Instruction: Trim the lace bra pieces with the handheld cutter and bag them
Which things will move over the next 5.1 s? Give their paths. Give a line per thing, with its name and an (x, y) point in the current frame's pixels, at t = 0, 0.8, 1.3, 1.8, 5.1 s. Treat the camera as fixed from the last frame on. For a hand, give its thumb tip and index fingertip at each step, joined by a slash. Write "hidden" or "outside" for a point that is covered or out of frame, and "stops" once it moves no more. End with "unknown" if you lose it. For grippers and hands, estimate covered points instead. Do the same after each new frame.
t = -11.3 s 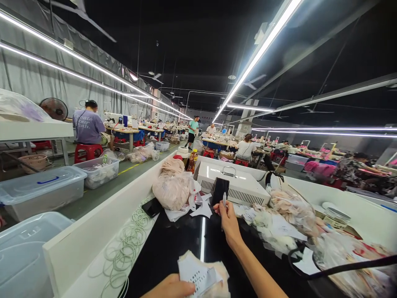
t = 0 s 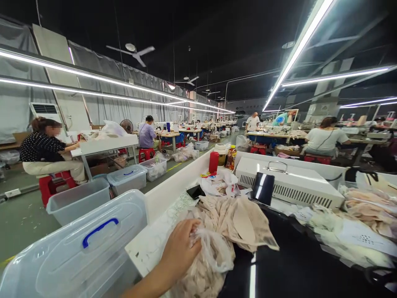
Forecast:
clear plastic bag of lace pieces: (205, 263) (200, 261) (202, 252) stops
left hand: (197, 242)/(202, 228) (197, 240)/(199, 242) (196, 243)/(199, 248) (195, 247)/(197, 251) (199, 251)/(200, 244)

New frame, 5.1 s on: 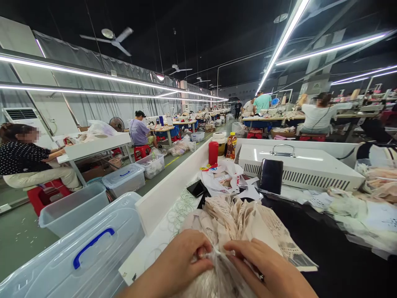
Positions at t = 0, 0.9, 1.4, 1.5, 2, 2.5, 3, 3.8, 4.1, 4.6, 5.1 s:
clear plastic bag of lace pieces: (211, 265) (213, 266) (215, 266) (214, 266) (218, 264) (222, 260) (216, 261) (211, 261) stops
left hand: (209, 266)/(209, 257) (203, 259)/(205, 261) (211, 267)/(206, 248) (211, 270)/(207, 247) (209, 260)/(217, 242) (211, 256)/(213, 247) (211, 253)/(205, 251) (202, 255)/(187, 263) (205, 260)/(194, 258) (196, 246)/(193, 252) (196, 249)/(190, 249)

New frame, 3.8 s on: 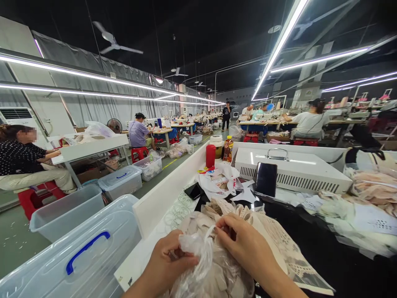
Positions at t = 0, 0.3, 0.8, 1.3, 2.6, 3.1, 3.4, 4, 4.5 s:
clear plastic bag of lace pieces: (208, 263) (205, 265) (207, 260) (205, 262) (205, 258) (218, 258) (201, 267) (212, 265) (209, 263)
bundle of beige lace bra pieces: (270, 236) (270, 236) (270, 236) (270, 236) (270, 236) (270, 236) (270, 236) (289, 241) (266, 236)
left hand: (198, 257)/(184, 265) (202, 262)/(191, 261) (193, 248)/(190, 254) (193, 251)/(187, 250) unknown
right hand: (220, 229)/(219, 236) (216, 238)/(208, 239) (224, 220)/(219, 225) (212, 229)/(207, 232) (249, 192)/(255, 184) (232, 281)/(222, 277) unknown

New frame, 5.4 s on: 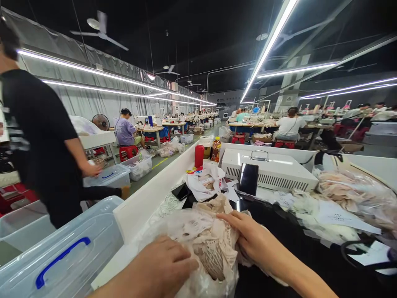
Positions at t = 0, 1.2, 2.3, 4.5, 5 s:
clear plastic bag of lace pieces: (189, 257) (192, 251) (183, 259) (155, 281) (155, 281)
bundle of beige lace bra pieces: (220, 236) (225, 213) hidden hidden hidden
left hand: (188, 272)/(200, 270) (174, 240)/(186, 217) (178, 222)/(184, 221) unknown
right hand: (243, 232)/(216, 218) (240, 203)/(230, 188) unknown

